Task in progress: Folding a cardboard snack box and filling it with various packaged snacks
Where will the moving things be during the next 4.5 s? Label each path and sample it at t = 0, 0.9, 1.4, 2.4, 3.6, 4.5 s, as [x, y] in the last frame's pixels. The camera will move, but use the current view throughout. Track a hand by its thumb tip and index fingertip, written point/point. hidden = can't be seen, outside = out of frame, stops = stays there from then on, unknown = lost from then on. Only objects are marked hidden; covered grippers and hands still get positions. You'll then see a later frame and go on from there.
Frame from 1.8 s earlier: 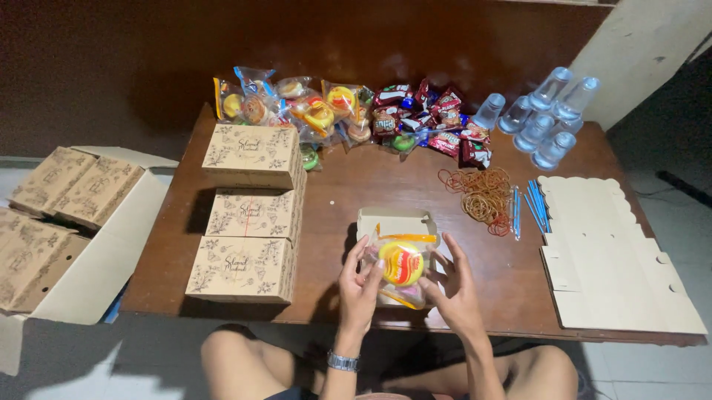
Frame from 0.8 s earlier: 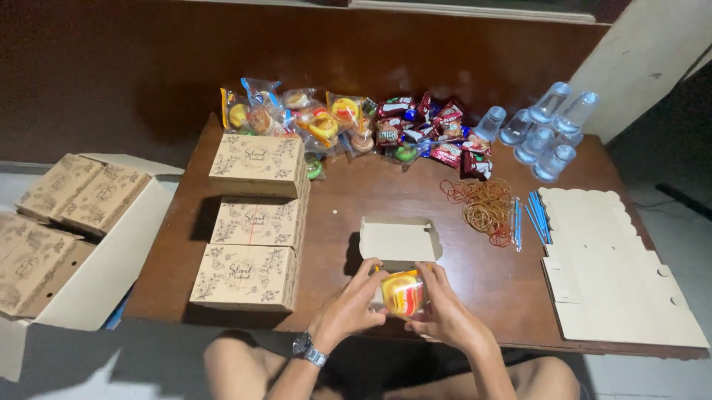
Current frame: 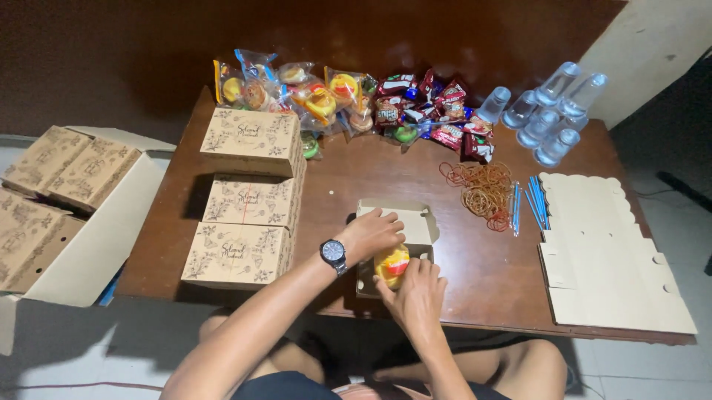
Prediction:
yellow bun in clear wrapper: [393, 264] [377, 274] [380, 272] [379, 276] [380, 272] [383, 283]
left hand: [387, 244]/[396, 240] [359, 265]/[351, 247] [365, 268]/[351, 247] [365, 252]/[357, 247] [366, 255]/[350, 246] [423, 161]/[420, 148]
right hand: [377, 278]/[411, 271] [360, 287]/[394, 253] [369, 277]/[393, 259] [371, 283]/[397, 259] [374, 277]/[395, 262] [415, 167]/[420, 140]

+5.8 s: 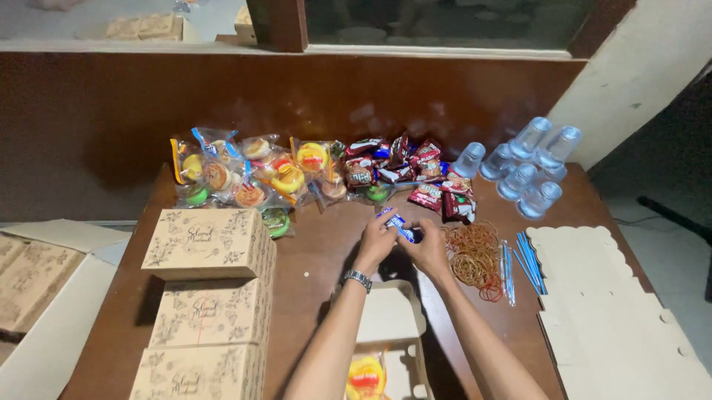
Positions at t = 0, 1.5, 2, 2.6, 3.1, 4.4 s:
blue snack packet: [398, 226] [366, 384] [366, 384] [366, 384] [366, 384] [359, 360]
wrapped blue straw: [414, 184] [414, 184] [414, 184] [412, 182] [413, 286] [377, 370]
left hand: [395, 230]/[397, 210] [388, 324]/[393, 314] [404, 224]/[408, 195] [416, 209]/[417, 181] [383, 311]/[377, 300] [363, 393]/[355, 381]
right hand: [398, 238]/[406, 226] [389, 338]/[389, 315] [409, 226]/[420, 191] [414, 194]/[421, 178] [414, 289]/[423, 276] [370, 372]/[371, 358]

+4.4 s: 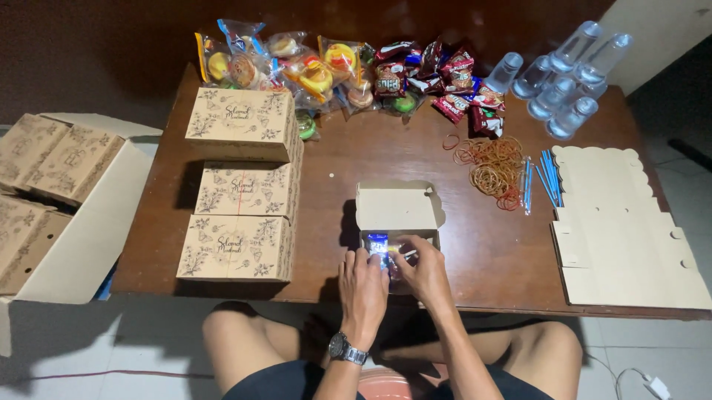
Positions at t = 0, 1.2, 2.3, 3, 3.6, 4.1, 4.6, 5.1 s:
blue snack packet: [378, 251] [380, 260] [395, 251] stops
wrapped blue straw: [397, 254] [386, 260] [419, 251] stops
sealed plastic water cup: [574, 47] [574, 47] [574, 47] [576, 43] [569, 48] [505, 129] [448, 206] [456, 248]
left hand: [384, 270]/[377, 260] [367, 250]/[379, 243] [476, 195]/[478, 164] [561, 61]/[563, 35] [568, 53]/[566, 49] [497, 145]/[495, 117] [438, 210]/[428, 173] [429, 264]/[432, 232]
right hand: [392, 252]/[393, 243] [395, 274]/[394, 269] [470, 204]/[484, 176] [568, 75]/[586, 62] [594, 43]/[579, 55] [502, 151]/[508, 125] [472, 239]/[470, 185] [443, 289]/[464, 214]

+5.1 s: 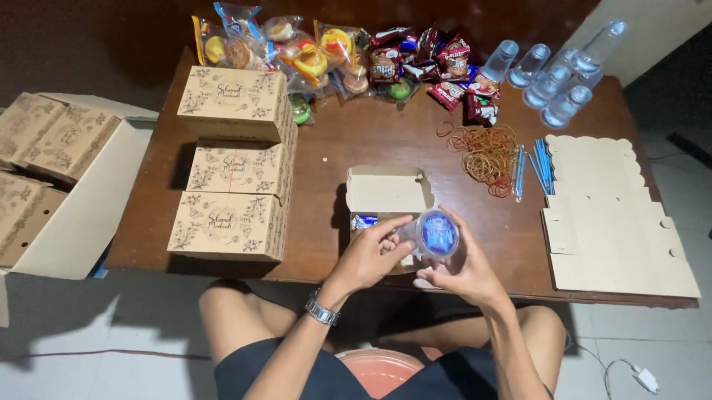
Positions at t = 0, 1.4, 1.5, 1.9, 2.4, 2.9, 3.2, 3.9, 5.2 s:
printed cardboard snack box: [387, 217] [398, 218] [398, 218] [398, 218] [397, 219] [398, 221] [397, 215] [401, 231] [401, 236]
blue snack packet: [365, 226] [374, 224] [372, 224] [372, 222] [372, 225] [368, 238] [371, 238] [374, 243] hidden
sealed plastic water cup: [433, 234] [407, 245] [407, 247] [408, 246] [411, 239] [416, 238] [416, 238] [416, 238] hidden
left hand: [406, 250]/[410, 219] [390, 257]/[383, 244] [391, 254]/[394, 238] [393, 255]/[390, 235] [380, 253]/[381, 235] [363, 202]/[366, 215] [364, 201]/[364, 200] [352, 228]/[361, 201] [368, 244]/[360, 221]
right hand: [420, 275]/[443, 203] [407, 251]/[415, 227] [411, 252]/[415, 225] [406, 252]/[420, 226] [386, 262]/[381, 244] [374, 248]/[366, 236] [378, 249]/[371, 239] [491, 240]/[488, 231] [442, 231]/[446, 223]

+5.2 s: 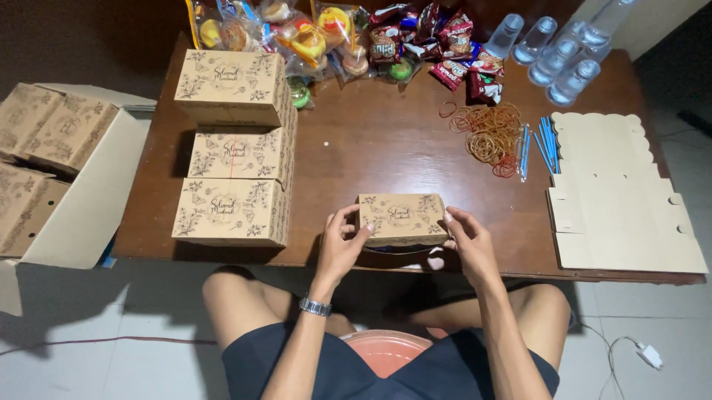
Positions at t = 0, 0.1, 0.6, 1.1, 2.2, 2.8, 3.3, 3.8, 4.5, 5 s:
left hand: [368, 229]/[359, 207] [370, 232]/[355, 210] [373, 232]/[353, 221] [372, 233]/[357, 223] [373, 238]/[356, 227] [374, 241]/[356, 225] [379, 244]/[358, 231] [377, 247]/[358, 231] [369, 221]/[359, 193] [423, 240]/[430, 215]
right hand: [443, 215]/[447, 207] [438, 223]/[447, 214] [440, 232]/[442, 238] [440, 228]/[444, 235] [441, 234]/[443, 234] [441, 238]/[443, 238] [436, 239]/[441, 234] [433, 239]/[440, 227] [432, 219]/[438, 192] [440, 221]/[442, 197]

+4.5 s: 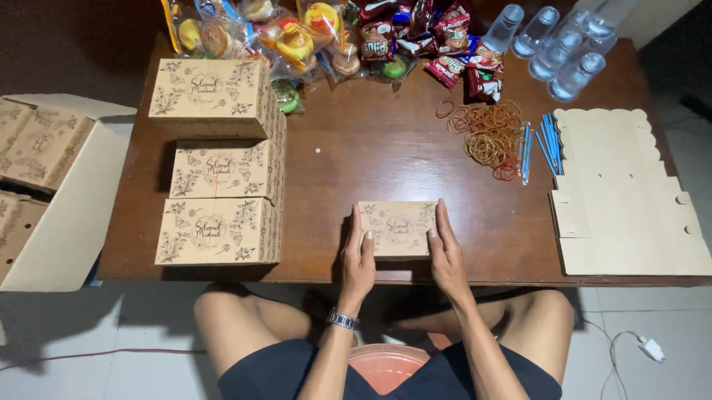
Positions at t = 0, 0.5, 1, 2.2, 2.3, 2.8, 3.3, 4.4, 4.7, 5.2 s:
left hand: [367, 234]/[355, 204] [423, 252]/[430, 225] [437, 256]/[447, 227] [433, 254]/[435, 224] [432, 255]/[435, 226] [424, 251]/[423, 252] [359, 259]/[364, 256] [352, 225]/[351, 203] [341, 230]/[344, 213] [341, 232]/[341, 215]
right hand: [433, 229]/[438, 200] [440, 231]/[442, 204] [445, 239]/[447, 230] [442, 252]/[441, 251] [442, 258]/[442, 254] [444, 251]/[436, 249] [444, 251]/[438, 249] [469, 194]/[467, 185] [484, 146]/[486, 145] [495, 142]/[498, 141]

